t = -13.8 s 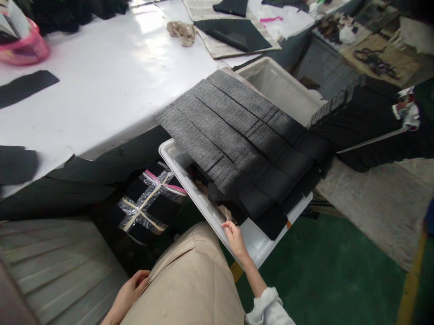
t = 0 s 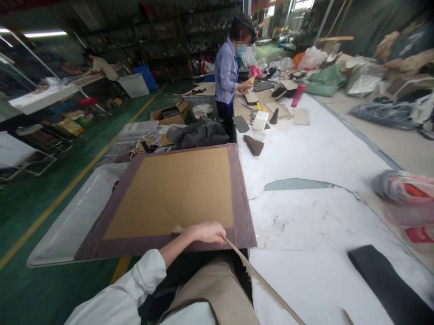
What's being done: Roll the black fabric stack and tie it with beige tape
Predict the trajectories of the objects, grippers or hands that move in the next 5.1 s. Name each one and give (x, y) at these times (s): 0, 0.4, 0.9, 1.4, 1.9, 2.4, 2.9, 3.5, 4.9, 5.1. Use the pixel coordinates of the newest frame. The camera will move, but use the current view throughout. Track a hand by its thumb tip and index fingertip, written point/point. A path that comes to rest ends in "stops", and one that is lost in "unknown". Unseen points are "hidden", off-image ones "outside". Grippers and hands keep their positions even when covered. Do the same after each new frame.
beige cloth tape strip: (261, 280) (272, 309) outside outside outside outside outside outside outside outside
left hand: (227, 245)/(223, 246) (221, 242)/(219, 238) (258, 265)/(253, 272) (294, 317)/outside (299, 324)/(276, 323) outside outside (282, 317)/(264, 311) outside outside

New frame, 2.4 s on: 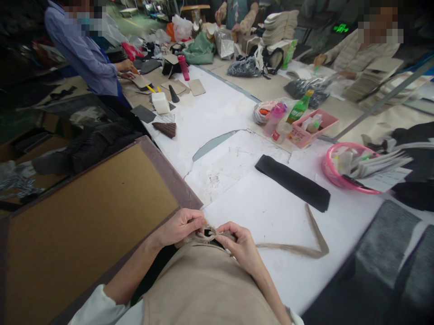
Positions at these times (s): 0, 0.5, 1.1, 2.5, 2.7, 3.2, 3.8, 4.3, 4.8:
beige cloth tape strip: (275, 246) (275, 243) (277, 240) (278, 239) (279, 240) (280, 243) (282, 241) (287, 245) (289, 246)
left hand: (207, 220)/(199, 233) (205, 223)/(198, 236) (192, 226)/(183, 233) (214, 245)/(217, 238) (225, 232)/(224, 238) (227, 239)/(222, 250) (225, 251)/(226, 256) (228, 254)/(223, 262) (227, 257)/(223, 263)
right hand: (218, 235)/(217, 235) (224, 237)/(222, 241) (234, 237)/(233, 247) (234, 241)/(231, 243) (234, 241)/(231, 246) (235, 246)/(237, 255) (233, 256)/(234, 253) (245, 245)/(241, 246) (246, 248)/(244, 251)

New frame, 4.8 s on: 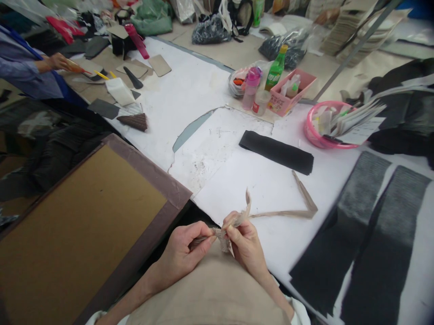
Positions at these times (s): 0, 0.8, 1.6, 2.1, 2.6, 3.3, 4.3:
left hand: (211, 239)/(209, 245) (209, 236)/(212, 237) (208, 235)/(217, 231) (211, 235)/(215, 238) (211, 232)/(215, 234) (213, 232)/(213, 237) (216, 231)/(212, 235)
right hand: (228, 226)/(227, 229) (219, 238)/(220, 236) (218, 235)/(220, 235) (220, 238)/(223, 239) (217, 236)/(219, 239) (222, 235)/(217, 239) (222, 233)/(221, 236)

